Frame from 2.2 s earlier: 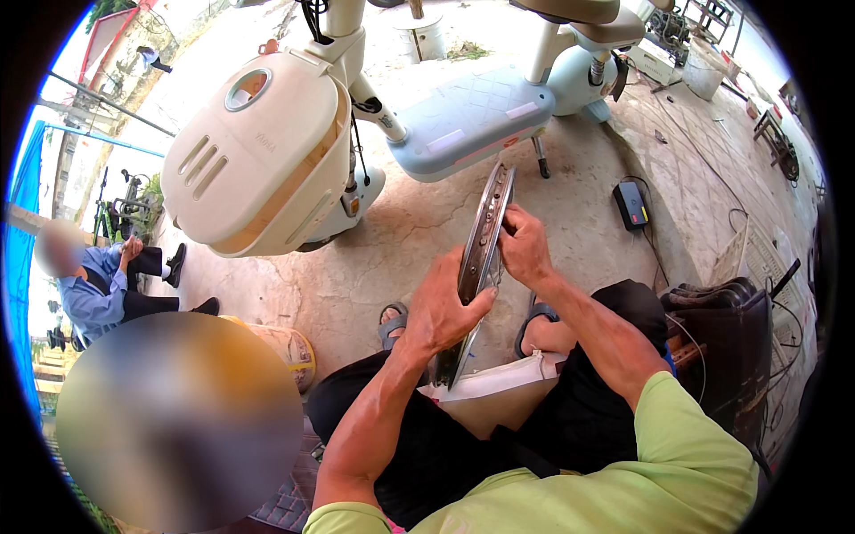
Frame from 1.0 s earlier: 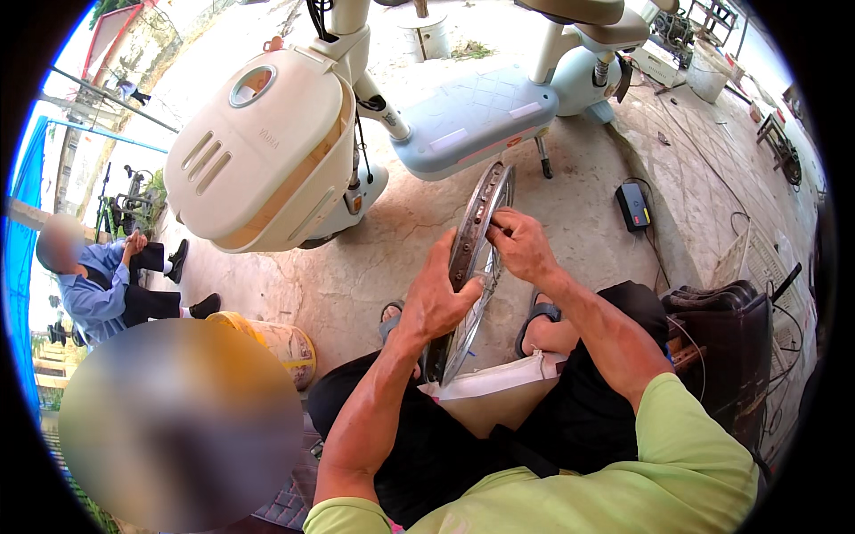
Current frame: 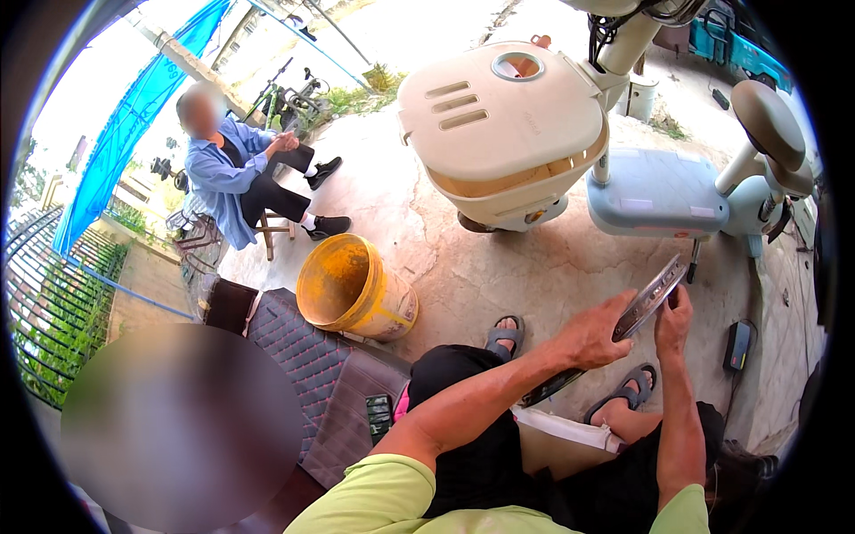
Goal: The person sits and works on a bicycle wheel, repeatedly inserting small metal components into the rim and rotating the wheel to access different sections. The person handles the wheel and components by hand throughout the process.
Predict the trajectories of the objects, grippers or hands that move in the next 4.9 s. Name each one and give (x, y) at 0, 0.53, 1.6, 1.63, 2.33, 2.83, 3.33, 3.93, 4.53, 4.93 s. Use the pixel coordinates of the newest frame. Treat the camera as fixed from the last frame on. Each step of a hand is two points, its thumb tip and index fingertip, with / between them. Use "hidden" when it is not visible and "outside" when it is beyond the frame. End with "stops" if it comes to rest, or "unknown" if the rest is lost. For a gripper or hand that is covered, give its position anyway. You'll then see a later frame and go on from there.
left hand: (624, 342)/(630, 291) (625, 346)/(633, 294) (630, 347)/(636, 299) (630, 347)/(637, 299) (631, 337)/(634, 282) stops
right hand: (663, 288)/(661, 285) (659, 289)/(654, 291) (659, 290)/(654, 284) (659, 291)/(655, 284) (643, 312)/(640, 302) (655, 294)/(649, 288) (655, 293)/(651, 290) (635, 312)/(629, 305) (646, 294)/(642, 285) (647, 296)/(646, 284)

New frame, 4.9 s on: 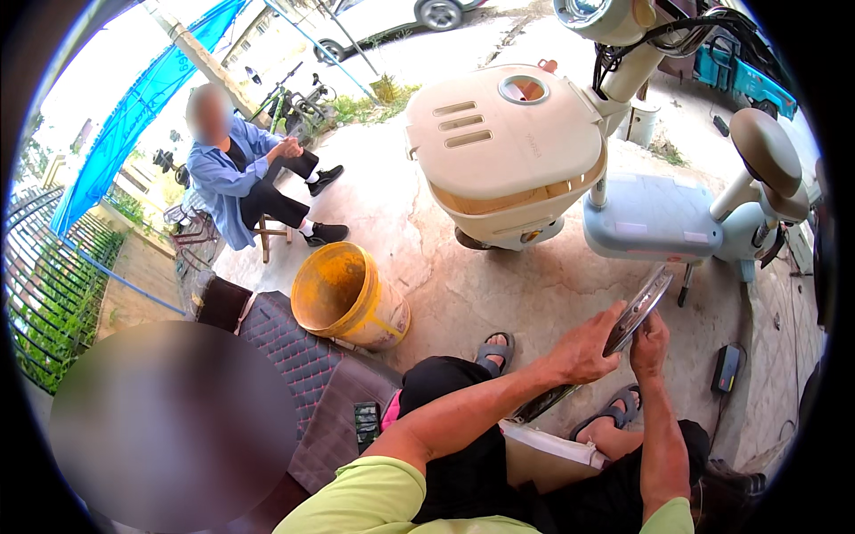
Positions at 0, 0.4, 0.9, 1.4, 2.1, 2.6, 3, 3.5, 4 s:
right hand: (636, 316)/(636, 305) (623, 327)/(620, 315) (643, 310)/(640, 312) (649, 304)/(643, 303) (649, 304)/(645, 301) (636, 306)/(631, 305) (638, 302)/(630, 307) (636, 303)/(629, 307) (612, 315)/(618, 298)

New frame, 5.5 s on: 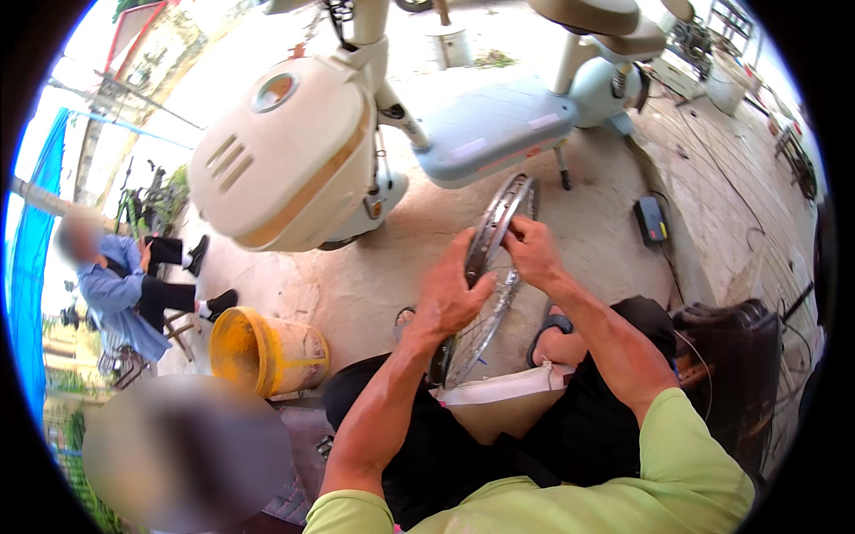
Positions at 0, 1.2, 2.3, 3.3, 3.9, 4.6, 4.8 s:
left hand: (490, 275)/(468, 230) (497, 281)/(475, 231) (502, 288)/(482, 234) stops
right hand: (497, 235)/(496, 227) (514, 215)/(508, 214) (514, 221)/(515, 214) (528, 209)/(523, 207) (520, 216)/(517, 216) (505, 250)/(496, 246) (511, 246)/(501, 241)

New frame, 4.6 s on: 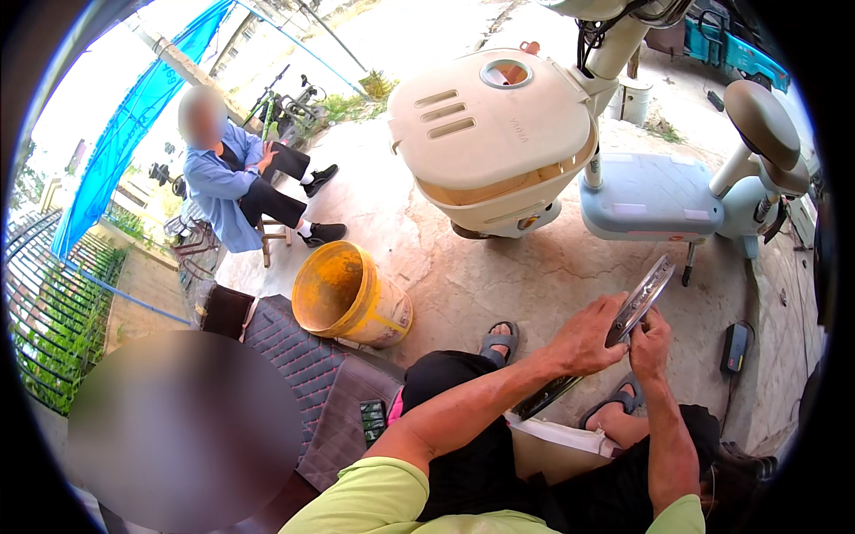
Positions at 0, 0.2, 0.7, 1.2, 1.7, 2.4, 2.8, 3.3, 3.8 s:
left hand: (619, 347)/(625, 293) (618, 346)/(624, 293) (617, 349)/(623, 294) (616, 346)/(621, 294) (617, 347)/(621, 295) (617, 352)/(624, 298) (615, 358)/(621, 305) (616, 346)/(616, 296) (615, 316)/(611, 272)
right hand: (634, 316)/(628, 309) (637, 315)/(632, 306) (650, 304)/(650, 299) (647, 297)/(640, 296) (646, 298)/(640, 294) (656, 289)/(653, 283) (657, 288)/(655, 281) (646, 279)/(643, 275) (634, 279)/(630, 277)

